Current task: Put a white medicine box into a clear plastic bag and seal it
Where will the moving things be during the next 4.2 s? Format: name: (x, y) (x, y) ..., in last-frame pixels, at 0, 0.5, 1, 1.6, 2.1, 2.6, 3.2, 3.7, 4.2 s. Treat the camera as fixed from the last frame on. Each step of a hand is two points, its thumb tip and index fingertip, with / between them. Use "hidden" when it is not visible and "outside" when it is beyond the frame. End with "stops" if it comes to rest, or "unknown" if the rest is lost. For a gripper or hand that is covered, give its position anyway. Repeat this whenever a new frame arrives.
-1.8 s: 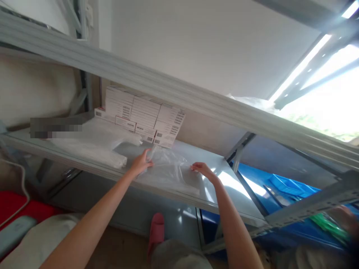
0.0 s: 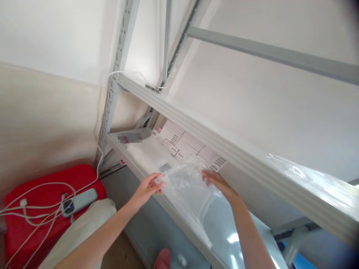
clear plastic bag: (188, 194) (151, 152) (149, 150) (153, 151) stops
left hand: (165, 185)/(165, 178) (134, 143)/(131, 140) (158, 171)/(163, 156) (155, 184)/(166, 183) unknown
right hand: (204, 174)/(202, 177) (162, 145)/(163, 147) (166, 146)/(168, 143) (168, 162)/(171, 150) (167, 167)/(170, 154) (169, 166)/(169, 159) (176, 167)/(180, 155) (210, 203)/(209, 195) (209, 206)/(206, 199)

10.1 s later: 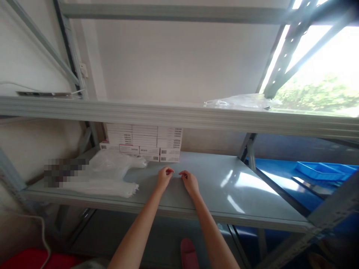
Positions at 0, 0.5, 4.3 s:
clear plastic bag: (107, 169) (107, 169) (98, 170)
small stack of white medicine boxes: (170, 134) (170, 134) (236, 187)
left hand: (170, 175)/(174, 174) (171, 177)/(176, 174) (113, 181)/(112, 180)
right hand: (183, 177)/(179, 175) (180, 177)/(177, 175) (249, 189)/(254, 174)

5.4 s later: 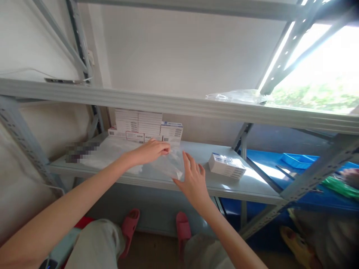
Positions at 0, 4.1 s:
clear plastic bag: (164, 162) (180, 175)
left hand: (168, 152)/(165, 156) (170, 176)/(174, 173)
right hand: (181, 170)/(184, 152) (199, 189)/(178, 166)

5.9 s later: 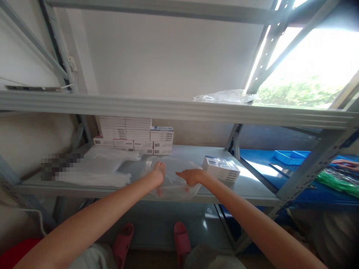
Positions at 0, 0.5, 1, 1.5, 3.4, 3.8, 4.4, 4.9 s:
small stack of white medicine boxes: (221, 170) (221, 170) (221, 170) (221, 170) (221, 170) (225, 169) (184, 156) (174, 170)
left hand: (161, 194)/(167, 178) (155, 187)/(159, 178) (156, 186)/(159, 176) (156, 191)/(161, 174) (176, 178)/(182, 167) (219, 173)/(222, 148) (180, 157)/(185, 142) (170, 174)/(175, 156)
right hand: (187, 194)/(174, 173) (182, 192)/(168, 170) (181, 197)/(168, 173) (185, 196)/(169, 173) (222, 173)/(216, 148) (227, 176)/(221, 156) (189, 163)/(184, 138) (179, 178)/(174, 156)

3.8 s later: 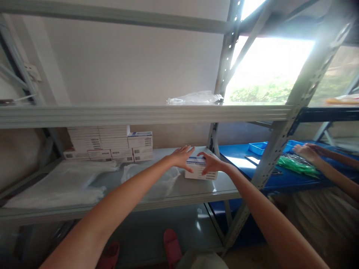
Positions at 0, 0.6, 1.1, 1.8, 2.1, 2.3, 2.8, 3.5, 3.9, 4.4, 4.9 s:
clear plastic bag: (153, 182) (153, 182) (153, 182) (154, 180) (153, 174) (148, 172) (148, 176) (148, 177) (150, 178) (151, 178) (150, 174)
small stack of white medicine boxes: (200, 167) (151, 160) (147, 175) (142, 181) stops
left hand: (192, 173)/(195, 147) (146, 163)/(156, 145) (145, 181)/(152, 161) (132, 172)/(130, 176) (135, 159)/(134, 161) (135, 154)/(135, 155) (149, 155)/(149, 154) (146, 161)/(145, 155) (151, 166)/(151, 165) (151, 165)/(152, 169) (141, 159)/(143, 161)
right hand: (203, 175)/(197, 155) (157, 167)/(154, 142) (154, 183)/(150, 161) (181, 173)/(183, 180) (177, 153)/(179, 158) (167, 147)/(165, 146) (142, 157)/(144, 164) (150, 156)/(147, 162) (149, 162)/(151, 168) (154, 163)/(150, 164) (156, 164)/(158, 168)

